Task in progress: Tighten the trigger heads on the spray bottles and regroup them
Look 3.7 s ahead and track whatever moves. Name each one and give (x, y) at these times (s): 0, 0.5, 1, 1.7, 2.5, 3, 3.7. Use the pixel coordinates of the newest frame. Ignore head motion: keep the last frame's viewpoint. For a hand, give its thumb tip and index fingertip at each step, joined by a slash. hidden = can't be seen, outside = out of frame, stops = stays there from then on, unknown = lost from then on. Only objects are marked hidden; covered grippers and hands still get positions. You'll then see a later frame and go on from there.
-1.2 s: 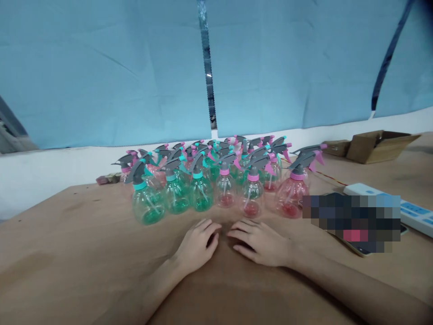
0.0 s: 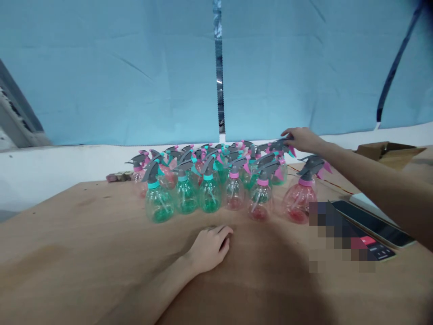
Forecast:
pink spray bottle with grey trigger head: hidden (270, 108) (214, 235) (222, 230) (226, 230) stops
left hand: (227, 239)/(233, 236) (217, 216)/(214, 200) (229, 227)/(230, 188) (220, 208)/(224, 193) (224, 205)/(228, 194) (223, 207)/(225, 201) (223, 206)/(228, 200)

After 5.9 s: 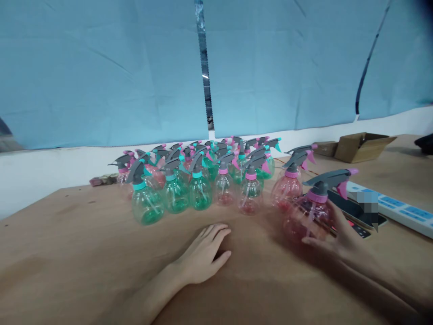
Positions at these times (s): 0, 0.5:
pink spray bottle with grey trigger head: (274, 209) (298, 192)

